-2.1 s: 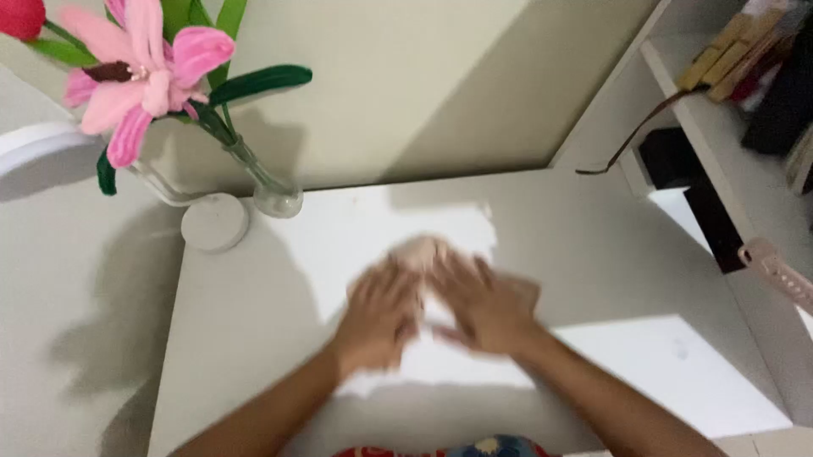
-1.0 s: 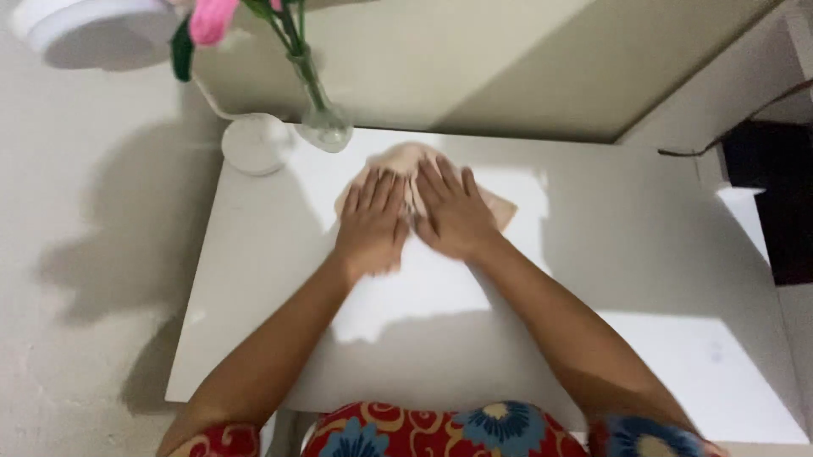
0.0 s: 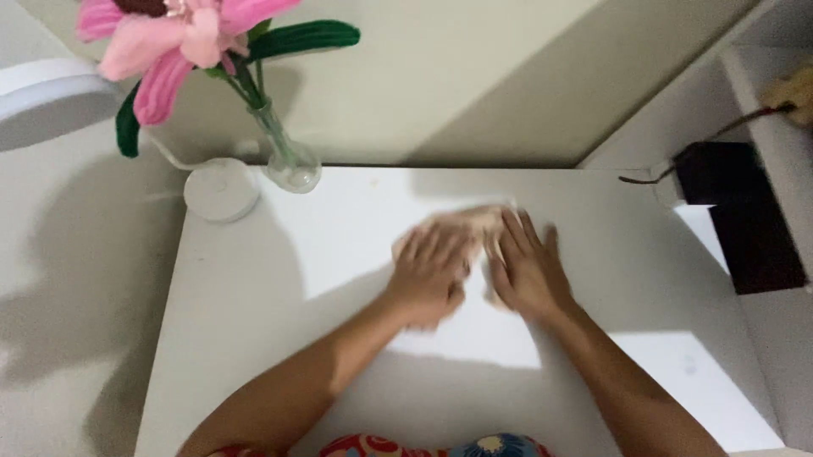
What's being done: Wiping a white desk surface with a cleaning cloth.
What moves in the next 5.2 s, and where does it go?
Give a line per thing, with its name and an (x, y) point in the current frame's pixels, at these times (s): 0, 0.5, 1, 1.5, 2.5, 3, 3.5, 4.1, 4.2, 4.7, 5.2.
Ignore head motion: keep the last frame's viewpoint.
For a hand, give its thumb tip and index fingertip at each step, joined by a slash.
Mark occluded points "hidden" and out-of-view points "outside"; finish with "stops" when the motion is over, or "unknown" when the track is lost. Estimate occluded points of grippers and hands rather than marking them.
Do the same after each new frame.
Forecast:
beige cleaning cloth: (467, 254) (489, 232) (497, 213) (576, 255) (593, 209) (598, 312) (561, 211) (333, 273) (317, 271) (196, 284) (352, 247)
left hand: (461, 284)/(471, 235) (497, 267)/(498, 216) (505, 247)/(497, 202) (581, 296)/(581, 238) (598, 226)/(608, 179) (580, 341)/(596, 307) (562, 234)/(568, 190) (340, 295)/(323, 247) (324, 304)/(309, 256) (222, 291)/(186, 256) (379, 277)/(359, 234)
right hand: (495, 258)/(497, 223) (501, 224)/(504, 196) (498, 221)/(508, 180) (585, 249)/(605, 214) (600, 192)/(626, 176) (609, 318)/(620, 286) (572, 202)/(599, 179) (353, 281)/(352, 232) (333, 279)/(333, 231) (227, 299)/(216, 241) (341, 243)/(363, 204)

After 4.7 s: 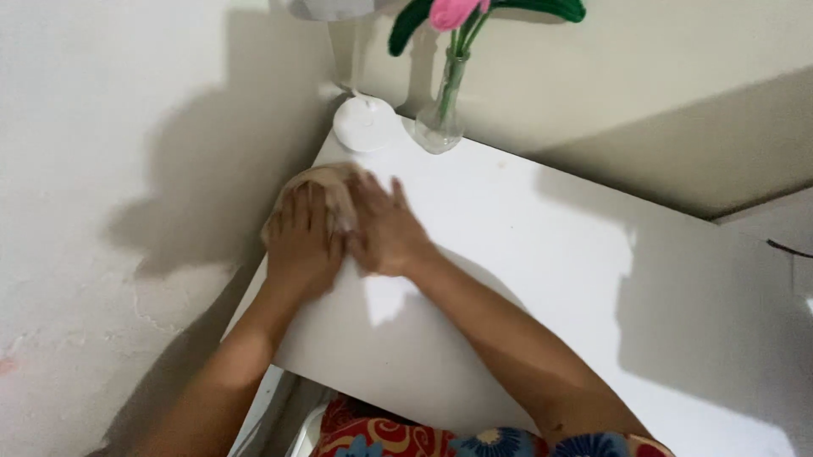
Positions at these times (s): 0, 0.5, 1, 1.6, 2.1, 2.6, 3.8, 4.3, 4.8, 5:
beige cleaning cloth: (320, 216) (466, 225) (528, 216) (544, 250) (567, 255) (604, 263) (632, 295) (561, 304) (515, 281) (511, 216)
left hand: (338, 230)/(316, 187) (486, 263)/(477, 215) (524, 235)/(535, 192) (557, 276)/(562, 226) (578, 293)/(585, 236) (611, 286)/(620, 237) (647, 353)/(658, 291) (605, 387)/(599, 285) (561, 366)/(550, 270) (563, 283)/(520, 213)
right hand: (345, 238)/(348, 181) (462, 219)/(486, 187) (532, 233)/(566, 192) (542, 257)/(563, 222) (567, 267)/(596, 233) (602, 269)/(626, 235) (619, 302)/(657, 265) (538, 304)/(573, 252) (498, 292)/(520, 240) (502, 216)/(527, 178)

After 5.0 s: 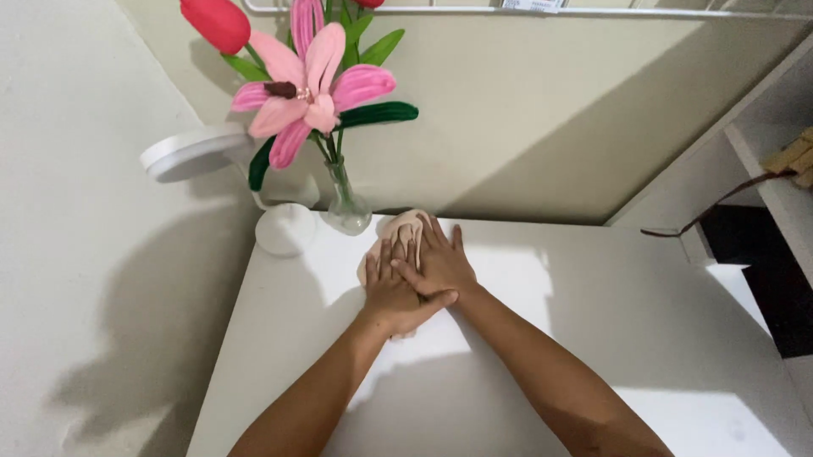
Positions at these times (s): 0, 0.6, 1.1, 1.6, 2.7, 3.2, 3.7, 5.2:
beige cleaning cloth: (404, 263) (399, 307) (437, 314) (498, 329) (576, 356) (630, 370) (630, 395) (423, 322)
left hand: (458, 305)/(414, 257) (457, 347)/(414, 290) (492, 368)/(455, 295) (539, 395)/(507, 310) outside/(588, 360) outside/(646, 370) outside/(641, 376) (470, 402)/(448, 307)
right hand: (393, 265)/(412, 228) (389, 316)/(405, 274) (429, 323)/(442, 283) (490, 346)/(508, 304) (563, 367)/(585, 318) (624, 376)/(655, 332) (630, 397)/(652, 368) (417, 331)/(430, 283)

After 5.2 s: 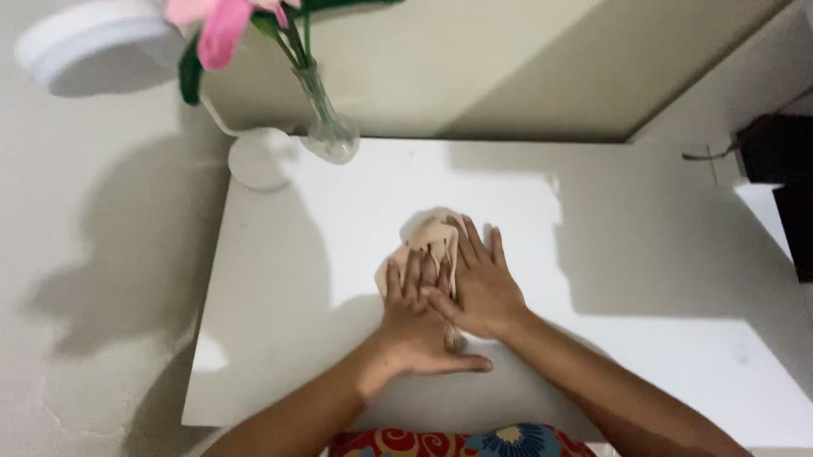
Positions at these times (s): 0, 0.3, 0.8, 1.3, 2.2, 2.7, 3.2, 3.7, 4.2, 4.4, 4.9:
beige cleaning cloth: (429, 273) (422, 197) (425, 201) (478, 219) (511, 204) (418, 206) (357, 224) (262, 307) (315, 345) (401, 268) (554, 264)
left hand: (483, 360)/(457, 256) (478, 267)/(440, 188) (481, 277)/(443, 193) (525, 304)/(486, 221) (550, 297)/(526, 221) (479, 283)/(456, 257) (423, 300)/(387, 225) (346, 369)/(283, 280) (390, 431)/(344, 330) (458, 347)/(428, 254) (586, 355)/(570, 261)
right hand: (423, 283)/(436, 230) (412, 201)/(442, 159) (417, 200)/(440, 164) (474, 210)/(497, 173) (501, 203)/(532, 164) (408, 207)/(433, 170) (356, 231)/(375, 184) (257, 322)/(271, 253) (310, 369)/(311, 290) (387, 272)/(405, 223) (569, 249)/(586, 213)

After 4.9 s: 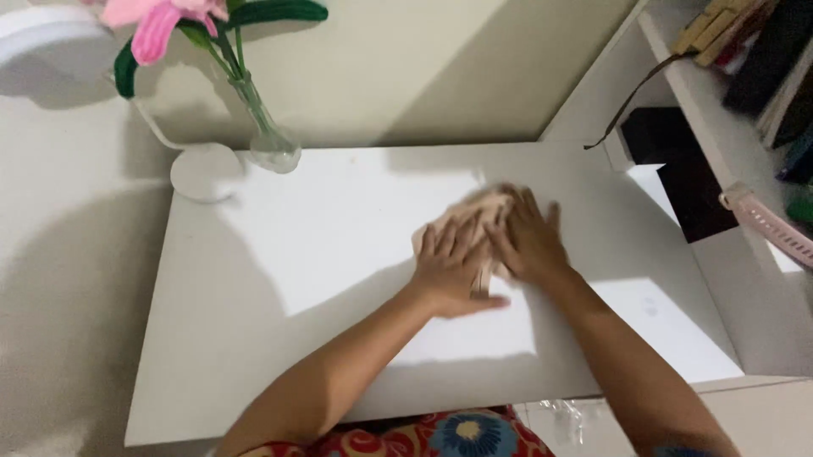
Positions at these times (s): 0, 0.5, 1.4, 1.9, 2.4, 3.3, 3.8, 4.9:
beige cleaning cloth: (476, 239) (545, 245) (498, 269) (444, 294) (489, 297) (609, 233) (571, 191) (355, 283)
left hand: (507, 312)/(490, 234) (579, 311)/(553, 249) (486, 312)/(479, 261) (510, 315)/(506, 259) (535, 305)/(524, 244) (631, 256)/(617, 195) (596, 217)/(575, 155) (388, 329)/(339, 265)
right hand: (487, 224)/(501, 193) (535, 221)/(549, 204) (476, 281)/(484, 217) (403, 276)/(408, 226) (461, 284)/(462, 220) (593, 212)/(629, 174) (562, 178)/(596, 149) (349, 285)/(346, 222)

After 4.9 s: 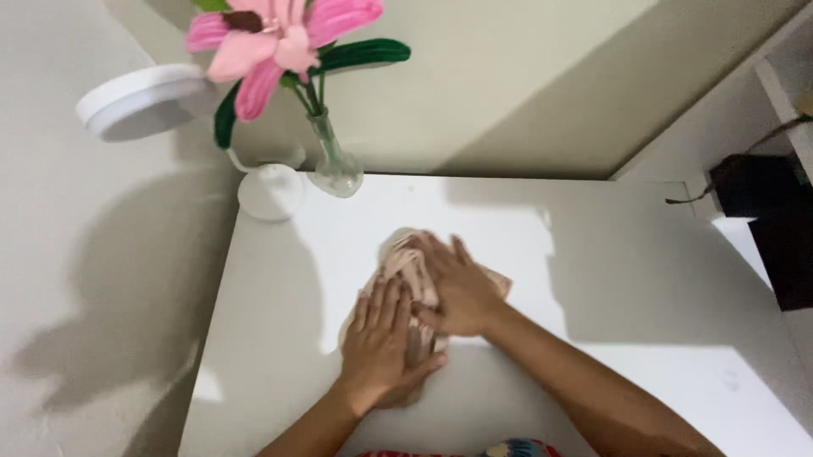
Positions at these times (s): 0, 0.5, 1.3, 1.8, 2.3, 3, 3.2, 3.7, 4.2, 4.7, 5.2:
beige cleaning cloth: (415, 305) (380, 344) (588, 362) (679, 376) (655, 282) (506, 269) (498, 292) (462, 268) (446, 243) (458, 267) (608, 239)
left hand: (444, 359)/(402, 285) (367, 419)/(338, 348) (577, 413)/(582, 332) (671, 408)/(680, 340) (673, 332)/(655, 267) (531, 324)/(503, 247) (520, 350)/(488, 272) (491, 319)/(455, 255) (488, 283)/(437, 224) (487, 323)/(448, 242) (627, 302)/(598, 216)
right hand: (408, 305)/(413, 240) (382, 365)/(368, 292) (570, 365)/(589, 313) (680, 367)/(719, 328) (641, 280)/(676, 232) (498, 276)/(523, 223) (485, 299)/(493, 247) (449, 275)/(458, 223) (443, 235)/(445, 194) (457, 262)/(458, 210) (600, 229)/(629, 190)

